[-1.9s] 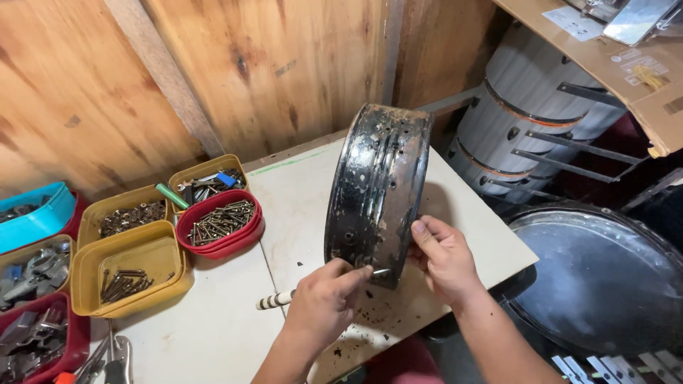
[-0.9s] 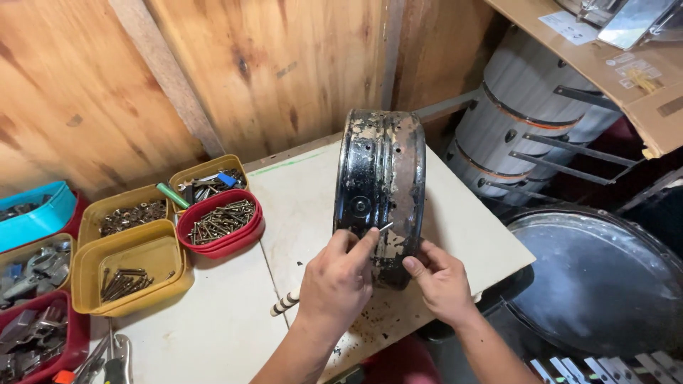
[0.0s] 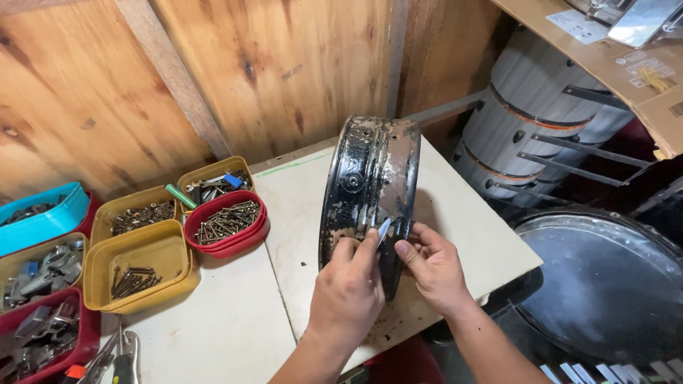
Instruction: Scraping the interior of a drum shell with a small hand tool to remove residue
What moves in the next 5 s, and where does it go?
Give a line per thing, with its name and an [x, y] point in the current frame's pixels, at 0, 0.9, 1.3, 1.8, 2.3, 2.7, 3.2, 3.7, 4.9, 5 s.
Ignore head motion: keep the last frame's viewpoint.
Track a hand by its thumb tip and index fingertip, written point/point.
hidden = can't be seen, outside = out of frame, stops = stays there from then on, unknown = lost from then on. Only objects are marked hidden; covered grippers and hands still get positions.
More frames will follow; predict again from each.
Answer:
small knife with striped handle: [348, 275] [349, 279] [353, 279] [328, 280] [319, 277] [332, 283] [340, 288] [342, 293] [327, 285] [325, 287]
left hand: [376, 256]/[374, 229] [376, 257]/[378, 231] [379, 260]/[383, 234] [359, 271]/[380, 251] [352, 264]/[363, 237] [370, 271]/[382, 250] [367, 269]/[372, 242] [374, 267]/[377, 253] [354, 283]/[377, 261] [352, 289]/[376, 263]
right hand: [397, 244]/[392, 229] [397, 252]/[391, 235] [396, 254]/[390, 232] [407, 250]/[395, 233] [409, 248]/[396, 233] [409, 246]/[398, 238] [406, 247]/[395, 234] [374, 251]/[396, 247] [410, 251]/[395, 257] [412, 239]/[394, 243]

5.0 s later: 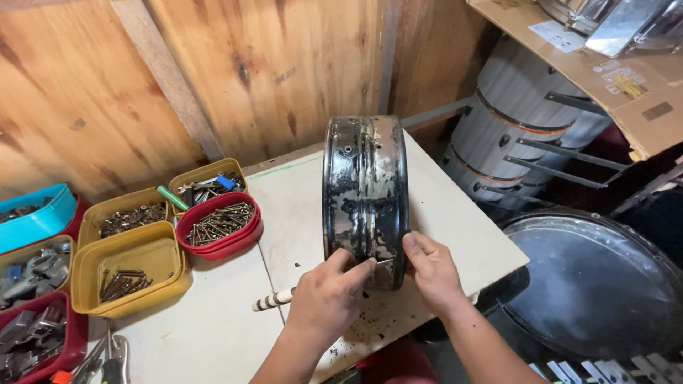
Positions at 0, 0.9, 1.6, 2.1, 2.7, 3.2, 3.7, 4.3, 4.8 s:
small knife with striped handle: [322, 284] [309, 276] [305, 260] [308, 261] [306, 270] [325, 290] [335, 303] [341, 302] [320, 279]
left hand: [349, 286]/[372, 260] [344, 267]/[354, 238] [341, 252]/[355, 222] [347, 252]/[359, 227] [350, 271]/[365, 260] [356, 271]/[354, 244] [356, 275]/[356, 267] [366, 275]/[367, 266] [349, 262]/[349, 245]
right hand: [406, 237]/[389, 241] [406, 220]/[391, 235] [403, 224]/[390, 238] [403, 227]/[394, 244] [403, 229]/[390, 244] [361, 257]/[383, 229] [354, 255]/[381, 244] [367, 249]/[381, 240] [373, 283]/[362, 270]

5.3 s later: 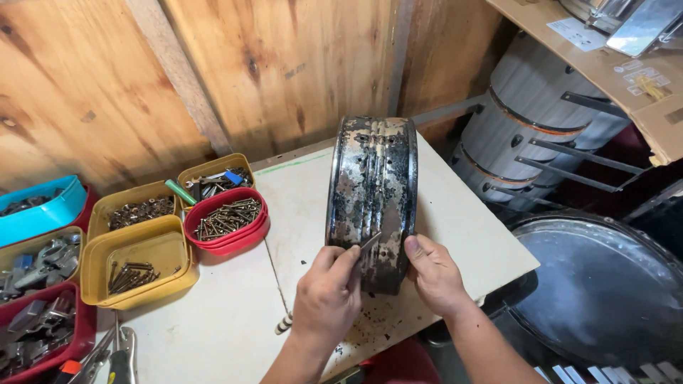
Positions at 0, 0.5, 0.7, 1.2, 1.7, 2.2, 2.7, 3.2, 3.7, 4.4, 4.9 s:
small knife with striped handle: [330, 282] [350, 293] [332, 282] [330, 258] [348, 264] [361, 284] [356, 287] [355, 278] [348, 282] [358, 295] [328, 291]
left hand: [359, 264]/[356, 247] [378, 280]/[374, 265] [360, 259]/[357, 249] [352, 244]/[345, 226] [367, 243]/[363, 232] [373, 255]/[368, 251] [372, 255]/[369, 248] [370, 252]/[367, 245] [370, 264]/[371, 258] [373, 259]/[370, 257] [361, 276]/[367, 265]
right hand: [408, 239]/[386, 244] [415, 235]/[415, 258] [415, 240]/[395, 249] [414, 243]/[404, 261] [411, 251]/[397, 261] [408, 259]/[406, 279] [409, 256]/[394, 267] [408, 265]/[409, 287] [410, 268]/[412, 291] [410, 267]/[412, 288] [411, 252]/[403, 266]

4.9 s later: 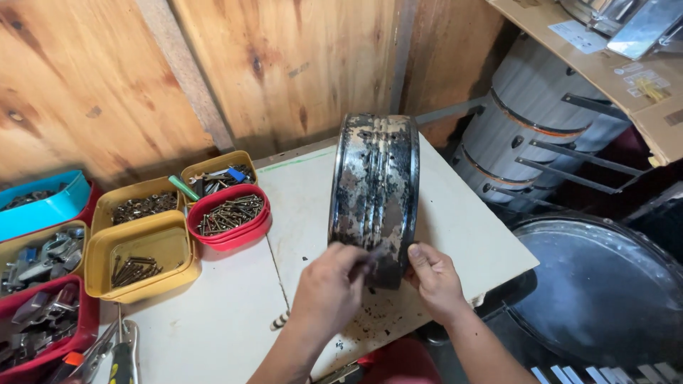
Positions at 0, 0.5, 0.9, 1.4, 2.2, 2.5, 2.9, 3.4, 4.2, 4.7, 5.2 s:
black drum shell with peeling paint: [374, 197] [376, 189] [383, 196] [382, 196] [385, 198] stops
small knife with striped handle: [331, 285] [320, 283] [346, 270] [362, 275] [366, 261] [358, 263] [333, 270] [316, 276] [317, 261] [322, 263] [333, 276]
left hand: [363, 270]/[370, 260] [353, 281]/[360, 268] [366, 250]/[368, 225] [381, 255]/[379, 235] [383, 244]/[384, 218] [387, 246]/[392, 223] [362, 272]/[382, 238] [349, 262]/[353, 234] [365, 254]/[373, 243] [365, 265]/[378, 254] [366, 267]/[377, 248]
right hand: [413, 249]/[404, 263] [390, 275]/[386, 261] [402, 256]/[397, 243] [393, 254]/[390, 234] [405, 260]/[396, 239] [406, 259]/[397, 236] [409, 266]/[406, 249] [406, 248]/[395, 245] [414, 232]/[400, 228] [414, 231]/[399, 230] [414, 228]/[400, 219]

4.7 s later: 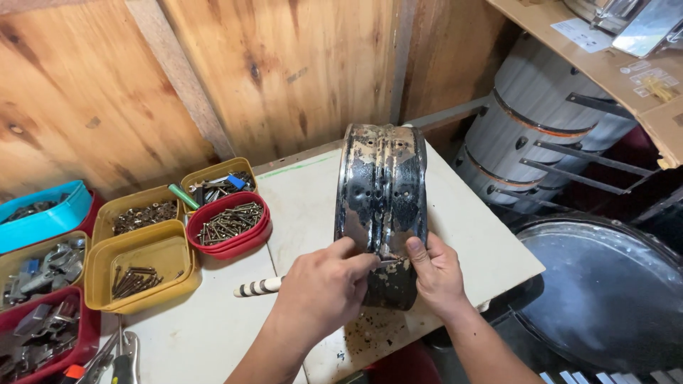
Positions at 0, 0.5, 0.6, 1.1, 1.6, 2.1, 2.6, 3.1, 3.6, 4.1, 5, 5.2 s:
black drum shell with peeling paint: [381, 211] [382, 210] [382, 209] [382, 207] [383, 207] [382, 210] [383, 211] [382, 203] [383, 199] [382, 201] [381, 196] [381, 196]
small knife with striped handle: [317, 276] [329, 289] [338, 301] [348, 294] [346, 295] [351, 303] [346, 291] [326, 306] [320, 294] [322, 289] [358, 275] [358, 286]
left hand: [361, 277]/[375, 265] [362, 279]/[373, 259] [362, 280]/[372, 260] [372, 278]/[382, 253] [371, 276]/[379, 256] [378, 284]/[385, 263] [374, 272]/[371, 252] [354, 297]/[369, 268] [353, 277]/[357, 263] [355, 288]/[363, 249] [377, 261]/[382, 231] [379, 275]/[383, 245]
right hand: [412, 240]/[397, 239] [412, 237]/[398, 227] [401, 247]/[397, 231] [387, 256]/[396, 238] [387, 258]/[397, 245] [391, 267]/[395, 252] [389, 263]/[396, 246] [407, 269]/[401, 260] [400, 276]/[393, 266] [417, 230]/[401, 223] [399, 259]/[397, 239] [400, 258]/[398, 240]

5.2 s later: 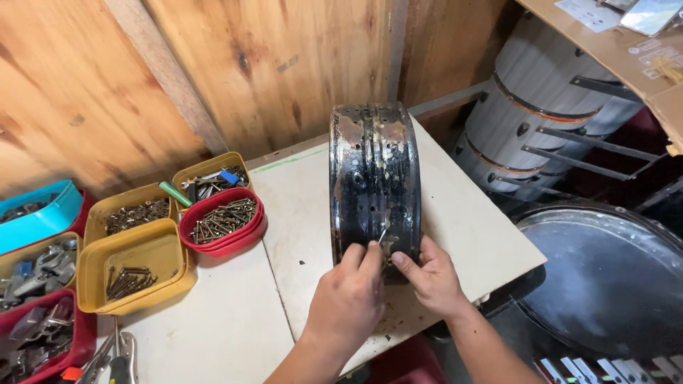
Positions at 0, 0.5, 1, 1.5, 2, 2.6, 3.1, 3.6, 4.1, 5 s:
small knife with striped handle: [352, 286] [353, 266] [355, 312] [346, 275] [330, 311] [321, 295] [321, 291] [339, 278] [341, 294] [332, 329]
left hand: [374, 274]/[377, 243] [376, 240]/[374, 220] [370, 297]/[376, 271] [375, 254]/[362, 231] [351, 296]/[353, 266] [343, 302]/[362, 255] [335, 286]/[353, 251] [359, 262]/[363, 230] [362, 274]/[360, 249] [354, 315]/[353, 289]
right hand: [396, 255]/[394, 236] [393, 254]/[387, 232] [406, 238]/[394, 225] [385, 251]/[375, 237] [387, 251]/[401, 270] [409, 203]/[385, 199] [398, 209]/[378, 220] [395, 218]/[380, 229] [395, 214]/[381, 229] [388, 232]/[403, 256]

